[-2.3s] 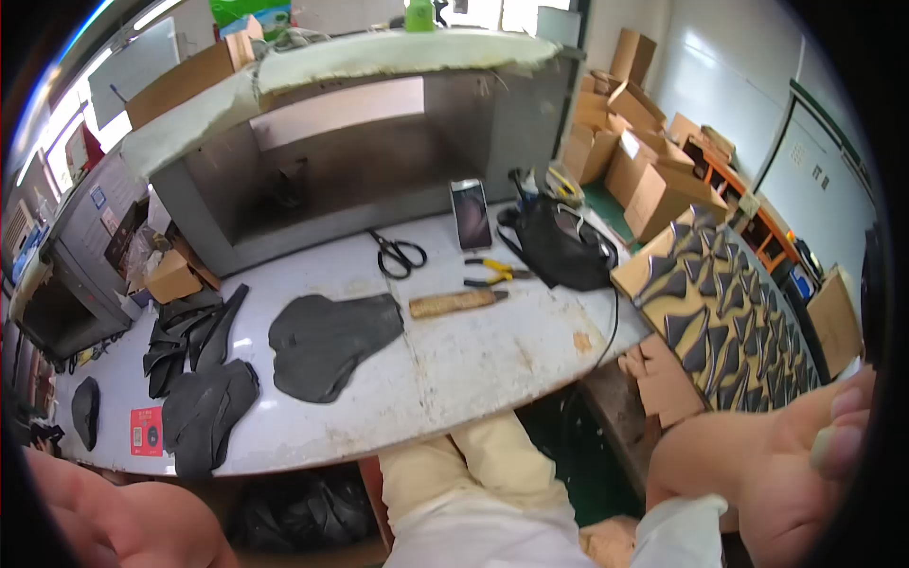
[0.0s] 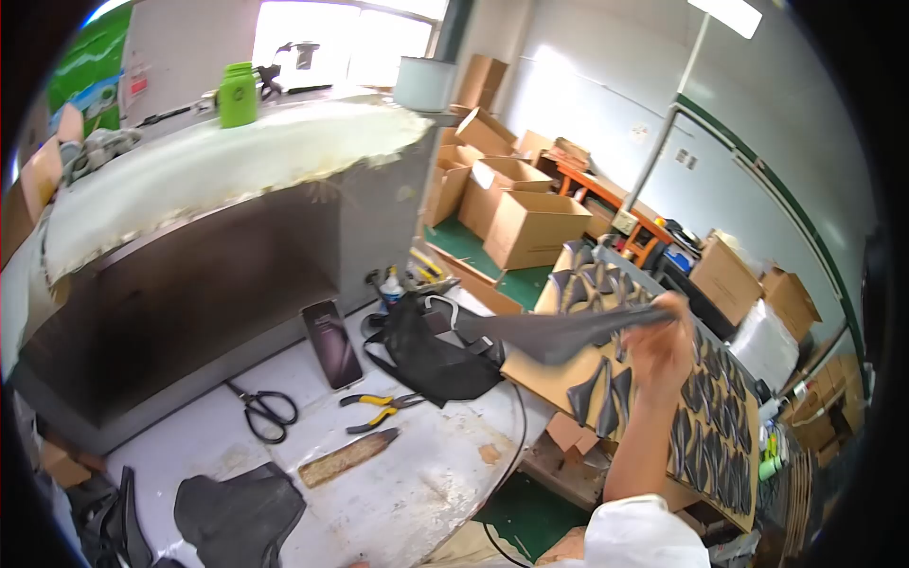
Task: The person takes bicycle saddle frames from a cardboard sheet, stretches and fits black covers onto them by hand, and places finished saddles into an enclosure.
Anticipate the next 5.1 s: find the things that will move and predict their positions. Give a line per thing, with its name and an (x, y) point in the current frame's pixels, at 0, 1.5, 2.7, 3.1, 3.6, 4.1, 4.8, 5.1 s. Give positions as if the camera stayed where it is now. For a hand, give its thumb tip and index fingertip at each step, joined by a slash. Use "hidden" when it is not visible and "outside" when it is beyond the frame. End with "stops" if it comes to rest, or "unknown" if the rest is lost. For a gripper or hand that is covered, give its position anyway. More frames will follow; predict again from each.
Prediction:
dark grey split saddle frame: hidden (402, 536) (367, 548) stops
black fabric saddle cover: (239, 514) (239, 514) (239, 514) (239, 514) (235, 511) (172, 558) outside outside

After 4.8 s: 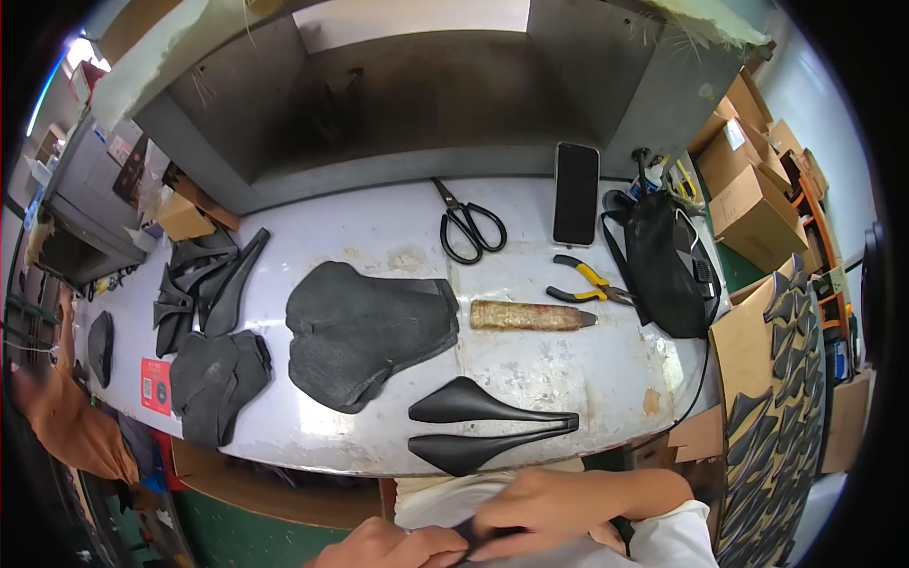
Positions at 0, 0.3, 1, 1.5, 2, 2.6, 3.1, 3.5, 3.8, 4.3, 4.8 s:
dark grey split saddle frame: (480, 426) (480, 426) (493, 433) (502, 437) (489, 436) (563, 461) (591, 437) (616, 480) (649, 462) (664, 456) (665, 458)
black fabric saddle cover: (476, 537) (540, 500) (504, 434) (483, 433) (482, 424) (495, 508) (524, 429) (566, 497) (596, 518) (609, 517) (614, 514)
left hand: (445, 562)/(449, 535) (462, 506)/(475, 450) (480, 480)/(463, 416) (460, 469)/(440, 407) (452, 458)/(410, 410) (482, 528)/(481, 504) (483, 464)/(491, 456) (479, 460)/(480, 448) (515, 460)/(521, 451) (531, 478)/(538, 470) (538, 485)/(542, 476)
right hand: (494, 562)/(486, 535) (653, 552)/(655, 520) (601, 426)/(615, 437) (579, 420)/(590, 428) (574, 421)/(581, 417) (661, 400)/(587, 397) (622, 465)/(632, 435) (681, 436)/(666, 428) (584, 465)/(604, 429) (564, 490)/(551, 472) (569, 486)/(577, 476)

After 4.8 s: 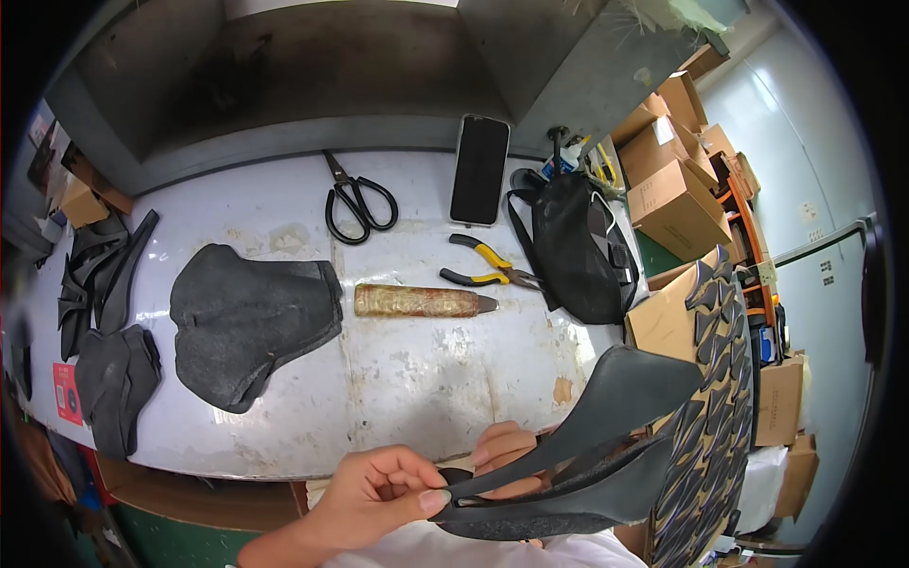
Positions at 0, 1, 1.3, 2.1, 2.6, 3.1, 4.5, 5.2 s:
dark grey split saddle frame: (582, 457) (546, 437) (546, 434) (470, 437) (487, 437) (467, 481) (444, 531) (461, 432)
black fabric saddle cover: (528, 523) (544, 460) (544, 454) (488, 425) (501, 430) (487, 496) (443, 560) (404, 405)
left hand: (435, 496)/(439, 486) (420, 493)/(441, 462) (424, 498)/(442, 468) (420, 431)/(384, 357) (431, 441)/(387, 367) (418, 479)/(411, 402) (426, 533)/(449, 493) (410, 466)/(326, 355)
right hand: (472, 494)/(479, 485) (481, 461)/(476, 458) (470, 470)/(465, 457) (403, 483)/(393, 464) (453, 476)/(423, 460) (477, 464)/(481, 448) (449, 536)/(466, 506) (503, 462)/(483, 451)

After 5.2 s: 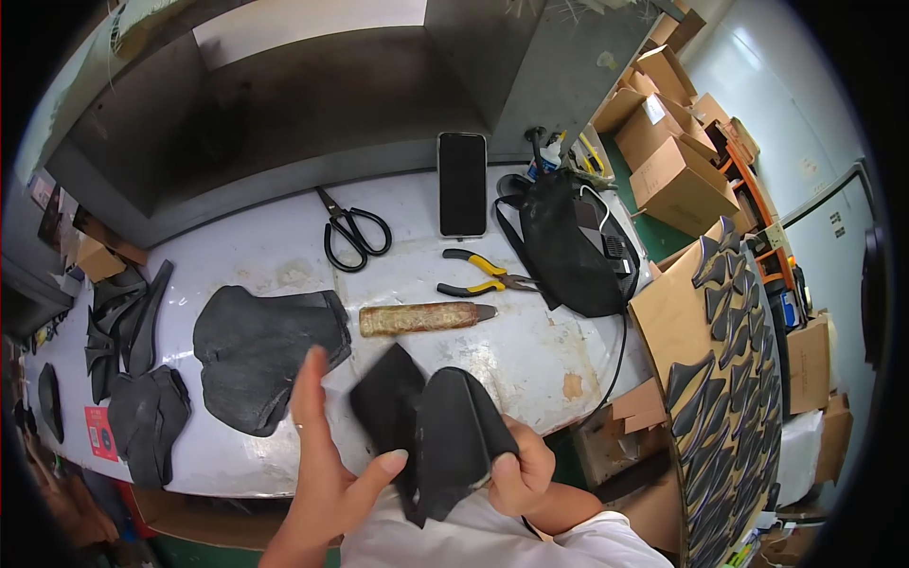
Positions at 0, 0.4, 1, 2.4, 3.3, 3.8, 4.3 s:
dark grey split saddle frame: (452, 433) (425, 460) (461, 472) (474, 496) (481, 489) (471, 476) (482, 479)
black fabric saddle cover: (398, 412) (441, 433) (472, 481) (477, 493) (473, 514) (467, 485) (478, 499)
left hand: (408, 466)/(324, 373) (372, 492)/(345, 457) (390, 503)/(390, 440) (433, 518)/(452, 471) (433, 520)/(446, 470) (426, 505)/(422, 455) (426, 515)/(434, 466)
right hand: (496, 459)/(480, 450) (491, 448)/(477, 458) (478, 451)/(463, 443) (473, 494)/(466, 460) (476, 494)/(477, 467) (441, 511)/(407, 473) (451, 512)/(436, 489)

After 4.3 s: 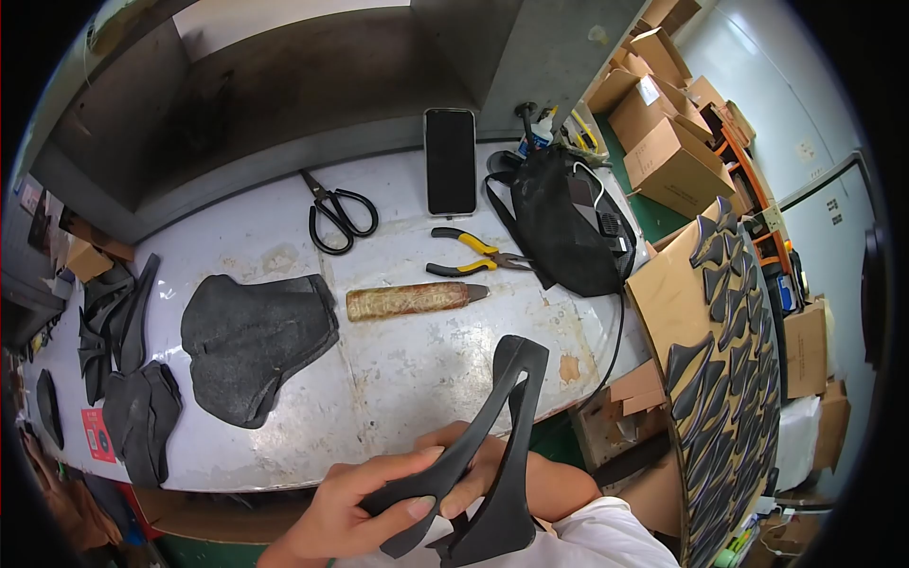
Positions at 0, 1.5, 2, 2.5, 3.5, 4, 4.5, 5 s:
dark grey split saddle frame: (476, 469) (373, 378) (347, 368) (352, 369) (363, 409) (334, 450) (362, 438) hidden
black fabric saddle cover: (472, 490) (368, 365) (339, 352) (352, 357) (355, 389) (348, 459) (364, 453) (345, 467)
left hand: (418, 508)/(425, 456) (358, 436)/(296, 375) (338, 415)/(288, 360) (354, 426)/(310, 360) (366, 432)/(302, 381) (402, 475)/(377, 400) (414, 479)/(406, 417) (413, 507)/(396, 450)
right hand: (443, 505)/(428, 480) (426, 465)/(447, 509) (454, 554)/(415, 446) (505, 450)/(484, 376) (435, 489)/(458, 481) (406, 453)/(417, 442) (426, 431)/(420, 447) (397, 446)/(406, 466)

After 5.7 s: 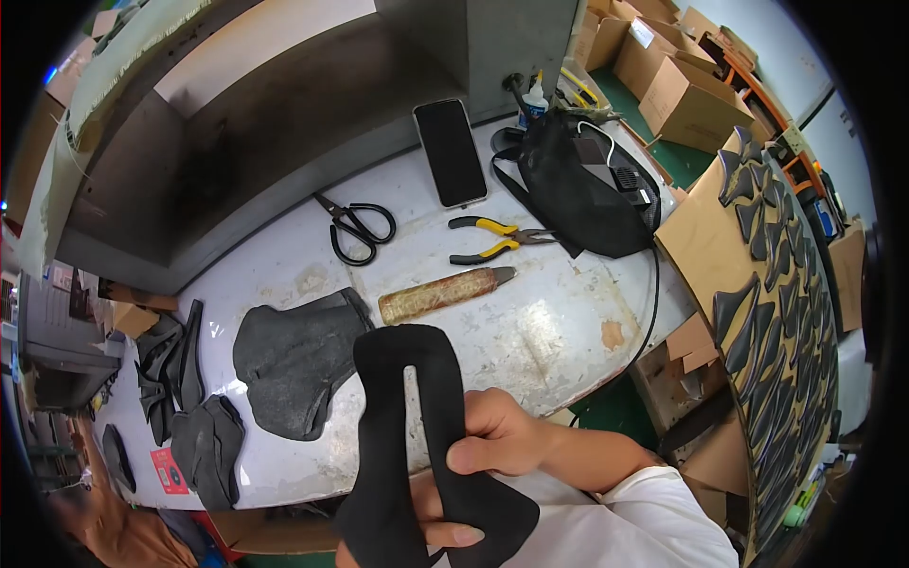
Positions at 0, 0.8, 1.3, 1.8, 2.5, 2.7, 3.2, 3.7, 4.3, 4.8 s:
black fabric saddle cover: (419, 461) (370, 463) (399, 469) (403, 489) (408, 470) (382, 463) (396, 458) (296, 421) (333, 403) (468, 470)
left hand: (445, 526)/(451, 487) (329, 388)/(420, 394) (332, 406)/(404, 394) (392, 437)/(399, 379) (402, 446)/(408, 409) (375, 432)/(388, 408) (392, 486)/(417, 441) (377, 449)/(333, 399) (355, 451)/(347, 406) (416, 413)/(419, 425)
right hand: (444, 456)/(445, 468) (431, 422)/(466, 425) (428, 397)/(438, 409) (420, 396)/(433, 412) (418, 394)/(423, 420) (441, 459)/(475, 472) (464, 469)/(471, 478) (470, 443)/(467, 428) (468, 456)/(475, 399) (443, 402)/(451, 355)

